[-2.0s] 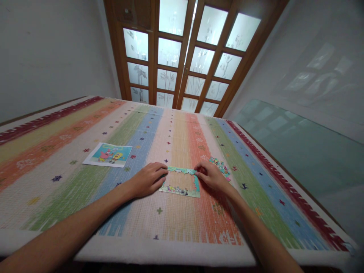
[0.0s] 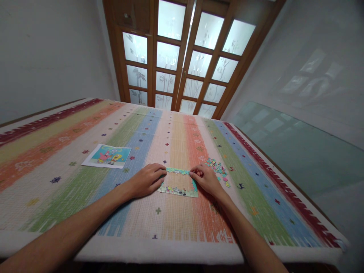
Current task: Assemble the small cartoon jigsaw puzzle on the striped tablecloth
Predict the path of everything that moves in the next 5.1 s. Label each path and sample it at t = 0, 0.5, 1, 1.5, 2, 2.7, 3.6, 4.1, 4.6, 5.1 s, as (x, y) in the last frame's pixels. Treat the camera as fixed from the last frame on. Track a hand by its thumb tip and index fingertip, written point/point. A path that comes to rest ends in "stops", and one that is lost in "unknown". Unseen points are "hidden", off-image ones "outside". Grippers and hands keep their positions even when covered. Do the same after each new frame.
left hand: (163, 179)/(168, 176) (163, 178)/(166, 177) (161, 177)/(163, 180) (160, 176)/(165, 172) (160, 171)/(163, 162) (161, 177)/(165, 171) (160, 180)/(165, 173) (158, 170)/(160, 168) stops
right hand: (191, 173)/(190, 175) (191, 173)/(191, 175) (190, 173)/(188, 174) (196, 189)/(193, 174) (195, 190)/(191, 171) (194, 185)/(191, 179) (194, 184)/(192, 182) (220, 164)/(217, 161) (215, 165)/(214, 165) (220, 167)/(220, 168)

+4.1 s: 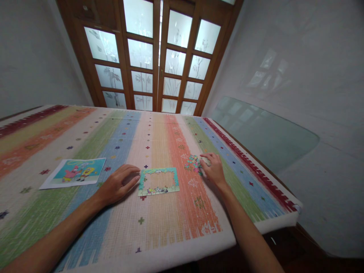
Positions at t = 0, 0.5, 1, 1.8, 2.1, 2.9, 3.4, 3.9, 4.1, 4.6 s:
small multicolored jigsaw piece: hidden hidden hidden hidden (191, 155) (180, 161) (157, 178) (154, 182) (154, 182) (156, 179)
left hand: (137, 178)/(140, 175) (139, 178)/(142, 177) (139, 178)/(141, 177) (139, 179)/(142, 179) (139, 179)/(142, 179) (140, 182)/(147, 181) (152, 198)/(156, 201) (152, 200)/(156, 205) (152, 201)/(156, 205) (153, 201)/(158, 203)
right hand: (201, 160)/(198, 157) (197, 161)/(196, 161) (201, 162)/(202, 162) (198, 157)/(194, 156) (193, 157)/(189, 155) (181, 162)/(179, 164) (158, 183)/(155, 179) (155, 185)/(152, 185) (156, 185)/(153, 185) (157, 180)/(156, 180)

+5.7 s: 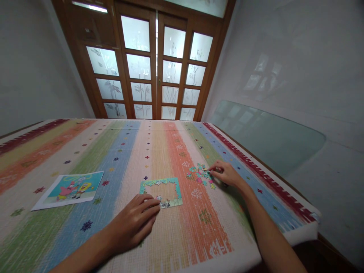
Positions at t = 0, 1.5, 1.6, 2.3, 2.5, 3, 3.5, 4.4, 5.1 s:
small multicolored jigsaw piece: (208, 171) (161, 183) (161, 182) (162, 186) stops
right hand: (211, 172)/(208, 173) (164, 185)/(161, 185) (164, 184)/(162, 185) (164, 188)/(163, 188) (163, 188)/(162, 188) (163, 188)/(161, 188) (180, 171)/(178, 174) (210, 173)/(207, 171) (212, 171)/(207, 168)

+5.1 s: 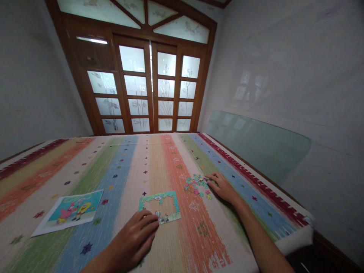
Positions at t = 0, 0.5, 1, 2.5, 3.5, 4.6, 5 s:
small multicolored jigsaw piece: (205, 179) (204, 181) (205, 182) (159, 206) hidden hidden hidden
right hand: (208, 182)/(204, 179) (206, 183)/(204, 182) (206, 180)/(206, 183) (161, 208)/(162, 212) (172, 190)/(169, 192) (159, 210)/(156, 211) (160, 207)/(155, 205)

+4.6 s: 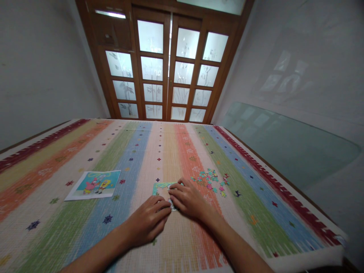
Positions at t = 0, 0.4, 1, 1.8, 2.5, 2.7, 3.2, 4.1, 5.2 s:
small yellowish jigsaw piece: hidden hidden (226, 177) (225, 177) (225, 177) (226, 177) (224, 177) (168, 194) (172, 188)
right hand: (171, 197)/(168, 197) (172, 195)/(167, 192) (181, 185)/(176, 185) unknown

